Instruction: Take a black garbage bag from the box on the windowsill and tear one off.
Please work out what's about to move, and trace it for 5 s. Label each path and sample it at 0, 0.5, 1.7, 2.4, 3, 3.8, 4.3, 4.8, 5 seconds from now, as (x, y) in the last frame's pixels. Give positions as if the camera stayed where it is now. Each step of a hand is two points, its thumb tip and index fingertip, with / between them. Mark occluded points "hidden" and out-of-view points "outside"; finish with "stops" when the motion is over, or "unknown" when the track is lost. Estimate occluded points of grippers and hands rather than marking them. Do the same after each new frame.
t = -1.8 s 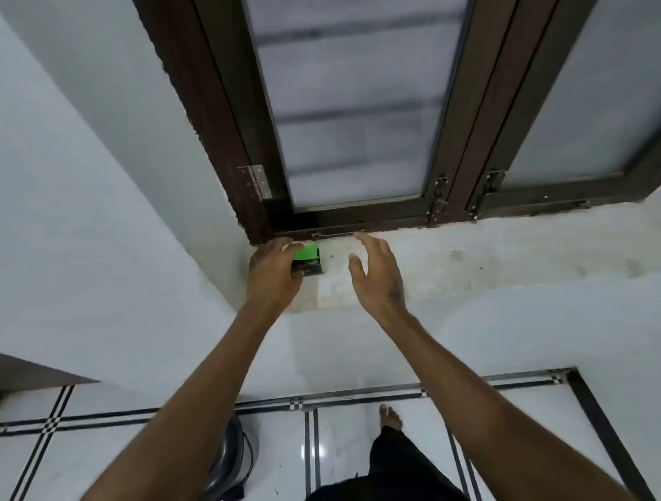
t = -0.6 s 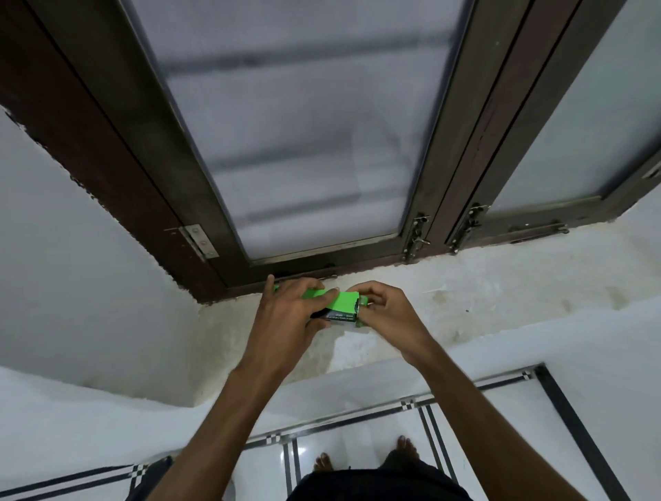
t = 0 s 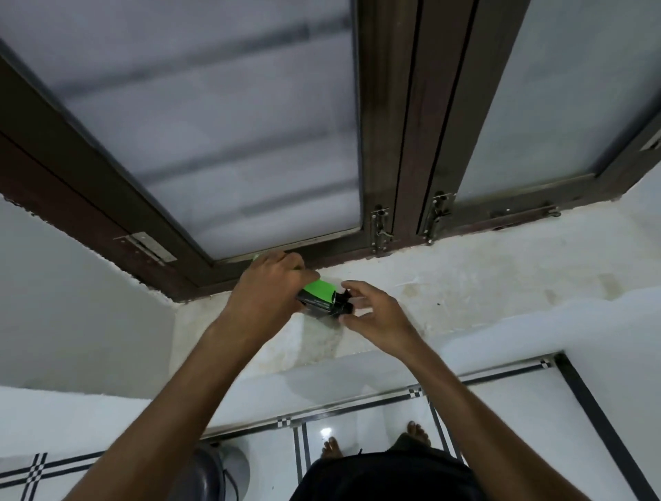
green and black garbage bag box: (303, 289) (258, 314) stops
roll of black garbage bags: (342, 303) (344, 303) (403, 272) (422, 296) (427, 290) (405, 292) (411, 293) (396, 285) (396, 290)
black garbage bag: hidden hidden (474, 262) (487, 274) (515, 279) (529, 266) (536, 266) (541, 252) (552, 254)
left hand: (299, 302)/(314, 275) (274, 336)/(272, 293) (419, 274)/(425, 266) (431, 278)/(436, 275) (433, 267)/(445, 270) (410, 278)/(419, 279) (412, 283)/(426, 281) (393, 278)/(411, 274) (391, 280)/(409, 279)
right hand: (342, 318)/(342, 287) (352, 312)/(355, 291) (557, 230)/(562, 241) (584, 227)/(598, 209) (471, 275)/(499, 279) (476, 251)/(472, 239) (425, 274)/(430, 279) (432, 256)/(436, 254) (440, 258)/(449, 258)

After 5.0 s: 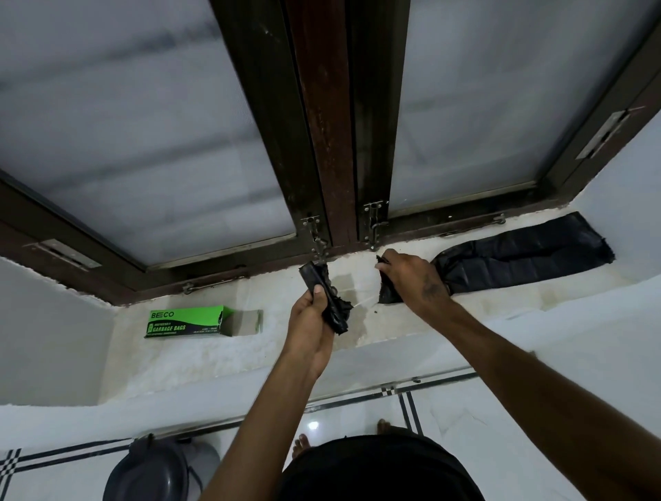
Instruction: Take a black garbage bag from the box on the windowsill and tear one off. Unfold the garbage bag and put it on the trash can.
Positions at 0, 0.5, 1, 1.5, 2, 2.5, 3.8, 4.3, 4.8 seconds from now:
green and black garbage bag box: (186, 321) (186, 321) (186, 321) (186, 321) (186, 321) (190, 319) (206, 316) (160, 316) (161, 321)
roll of black garbage bags: (325, 297) (321, 286) (272, 276) (310, 290) (293, 290) (249, 317) (235, 315) hidden hidden
black garbage bag: (496, 260) (488, 273) (519, 254) (510, 256) (475, 253) (475, 253) (475, 253) (475, 253) (492, 253)
left hand: (321, 287)/(338, 287) (311, 278)/(326, 274) (268, 264)/(282, 264) (309, 289)/(303, 277) (280, 288)/(279, 282) (204, 345)/(203, 305) (219, 335)/(211, 301) (183, 333)/(161, 288) (425, 288)/(433, 286)
right hand: (379, 263)/(390, 263) (361, 267)/(377, 265) (397, 253)/(408, 244) (404, 238)/(407, 224) (315, 300)/(313, 280) (271, 323)/(266, 311) (235, 313)/(242, 297) (274, 298)/(272, 291) (546, 280)/(546, 265)

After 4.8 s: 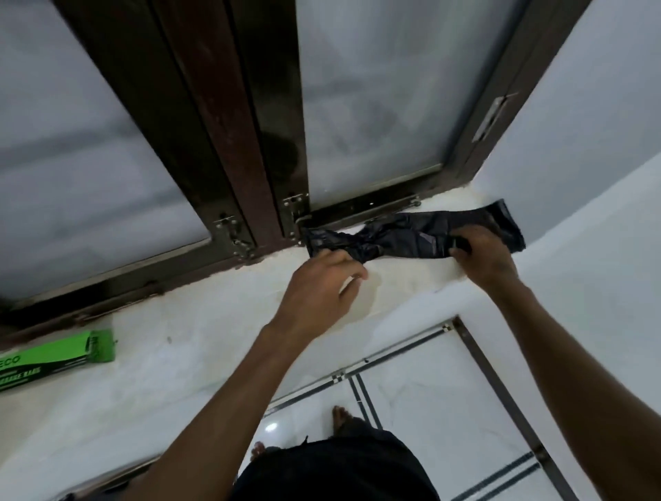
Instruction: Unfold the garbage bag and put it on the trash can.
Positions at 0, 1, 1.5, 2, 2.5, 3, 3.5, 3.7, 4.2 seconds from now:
black garbage bag: (413, 236) (204, 486) outside outside outside outside outside outside outside
left hand: (355, 279)/(363, 276) outside outside outside unknown
right hand: (459, 255)/(458, 241) outside outside outside unknown

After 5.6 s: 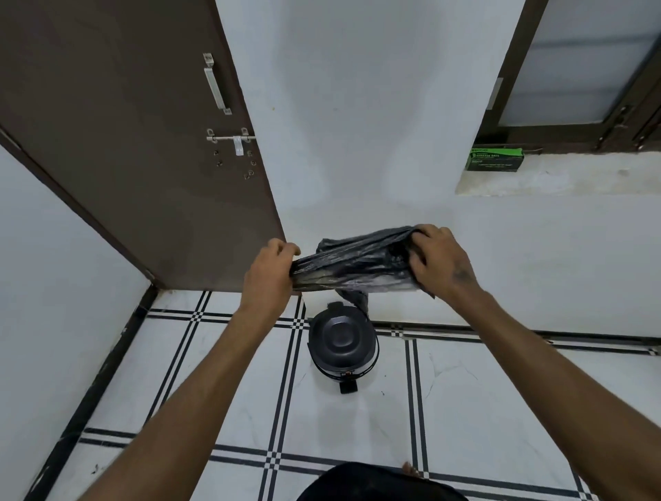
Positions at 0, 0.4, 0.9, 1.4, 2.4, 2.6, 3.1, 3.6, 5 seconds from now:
black garbage bag: (356, 263) (347, 263) (354, 281) (343, 320) (309, 320) (305, 322) (314, 312) (325, 301) (322, 334)
left hand: (286, 276)/(295, 257) (276, 256)/(289, 246) (274, 277)/(285, 274) (251, 330)/(253, 329) (249, 333)/(244, 332) (238, 316)/(237, 330) (245, 305)/(253, 301) (286, 309)/(283, 285) (284, 329)/(289, 321)
right hand: (417, 250)/(411, 241) (429, 272)/(416, 254) (429, 274)/(425, 256) (427, 330)/(420, 315) (367, 315)/(373, 309) (373, 304)/(369, 308) (363, 317)/(362, 305) (360, 301)/(360, 292) (362, 337)/(362, 326)

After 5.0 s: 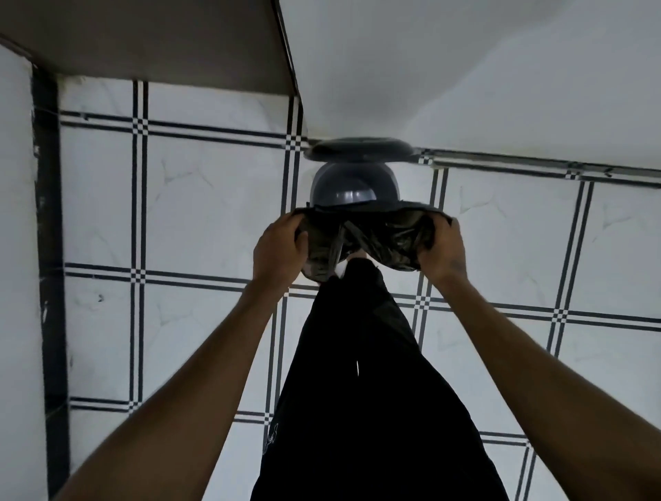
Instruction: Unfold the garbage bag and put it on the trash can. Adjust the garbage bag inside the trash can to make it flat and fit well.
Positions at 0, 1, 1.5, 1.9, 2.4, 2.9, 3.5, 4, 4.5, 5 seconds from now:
black garbage bag: (364, 237) (350, 199) (357, 184) (357, 184) (359, 188) (358, 192) (359, 195) (360, 200) stops
left hand: (301, 233)/(305, 213) (302, 191)/(313, 187) unknown
right hand: (428, 245)/(426, 220) (398, 195)/(387, 193) (393, 175)/(388, 175) (402, 195)/(398, 191) (402, 221)/(405, 223) (399, 231)/(399, 225) (392, 233)/(395, 224) (388, 238)/(392, 234) (389, 238)/(391, 232) (384, 233)/(387, 229)

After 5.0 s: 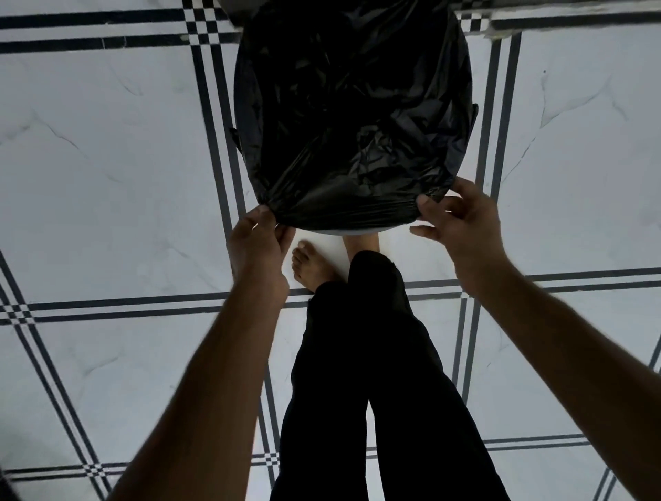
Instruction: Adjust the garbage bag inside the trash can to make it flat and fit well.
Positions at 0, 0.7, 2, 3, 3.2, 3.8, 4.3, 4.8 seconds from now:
black garbage bag: (353, 116) (351, 113) (344, 108) (372, 136) (365, 139) (361, 137) (346, 138) (360, 118)
left hand: (269, 209)/(276, 205) (299, 222)/(308, 236) (256, 174)/(268, 177) (260, 178)/(277, 183) (255, 182)/(272, 186) (252, 174)/(266, 178) (212, 129)/(211, 103) (298, 71)/(271, 69)
right hand: (423, 194)/(426, 181) (426, 211)/(437, 228) (349, 124)/(337, 130) (341, 182)/(330, 144) (349, 130)/(335, 133) (343, 127)/(348, 119) (415, 73)/(392, 50) (406, 41)/outside

